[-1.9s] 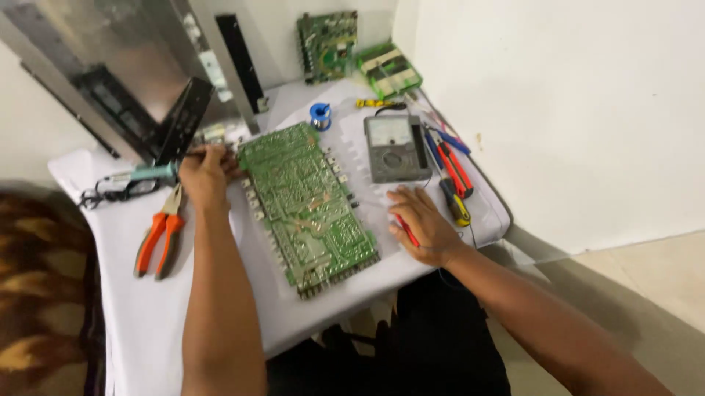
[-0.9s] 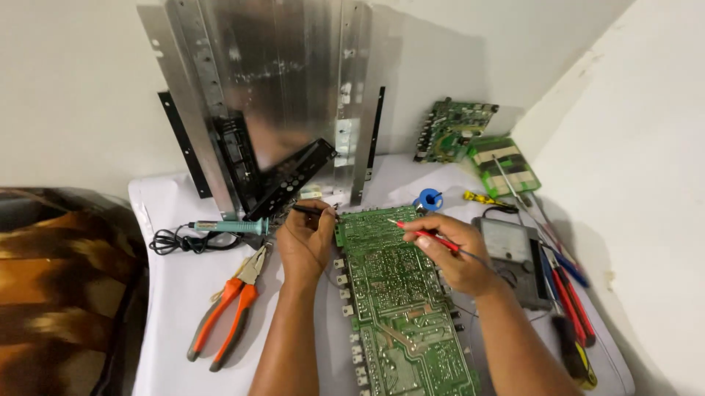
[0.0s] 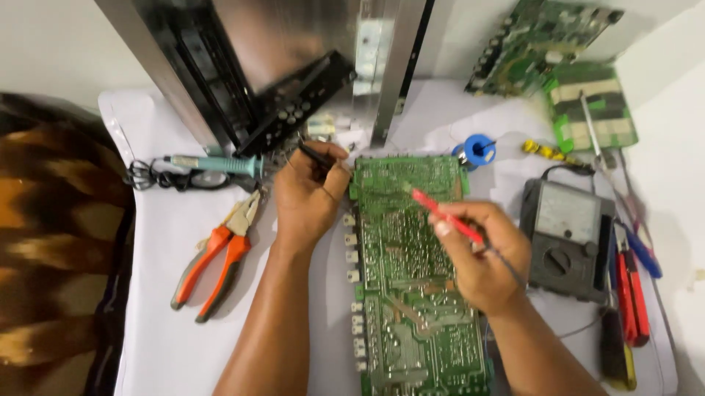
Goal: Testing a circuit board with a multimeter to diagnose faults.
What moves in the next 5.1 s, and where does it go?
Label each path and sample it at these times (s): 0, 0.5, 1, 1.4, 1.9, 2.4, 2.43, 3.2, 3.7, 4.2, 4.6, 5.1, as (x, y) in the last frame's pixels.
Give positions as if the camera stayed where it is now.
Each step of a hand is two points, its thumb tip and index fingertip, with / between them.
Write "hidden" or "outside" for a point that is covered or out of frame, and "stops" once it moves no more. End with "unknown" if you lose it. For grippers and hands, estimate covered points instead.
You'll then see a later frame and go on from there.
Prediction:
red multimeter probe: (446, 216) (435, 211) (483, 177) (521, 177) (413, 216) (408, 218) (408, 218) (402, 216) (405, 214) (404, 215) (407, 216) (409, 219)
right hand: (435, 227)/(438, 212) (434, 218)/(438, 209) (493, 184)/(487, 168) (529, 192)/(531, 176) (415, 227)/(409, 217) (413, 227)/(407, 215) (413, 228)/(406, 215) (409, 228)/(402, 216) (411, 227)/(403, 211) (413, 227)/(403, 212) stops

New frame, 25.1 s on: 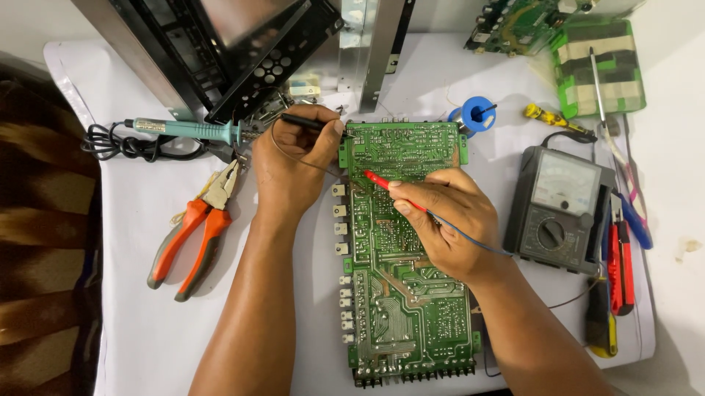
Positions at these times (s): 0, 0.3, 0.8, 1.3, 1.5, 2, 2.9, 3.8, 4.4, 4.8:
red multimeter probe: (395, 191) (395, 190) (395, 192) (396, 190) (395, 191) (395, 191) (399, 192) (417, 186) (444, 185) (436, 183)
right hand: (402, 197)/(392, 188) (402, 196)/(392, 187) (403, 197)/(393, 188) (402, 197)/(394, 190) (404, 197)/(393, 190) (402, 198)/(392, 189) (400, 204)/(396, 185) (419, 188)/(411, 177) (430, 175)/(431, 173) (430, 181)/(424, 173)

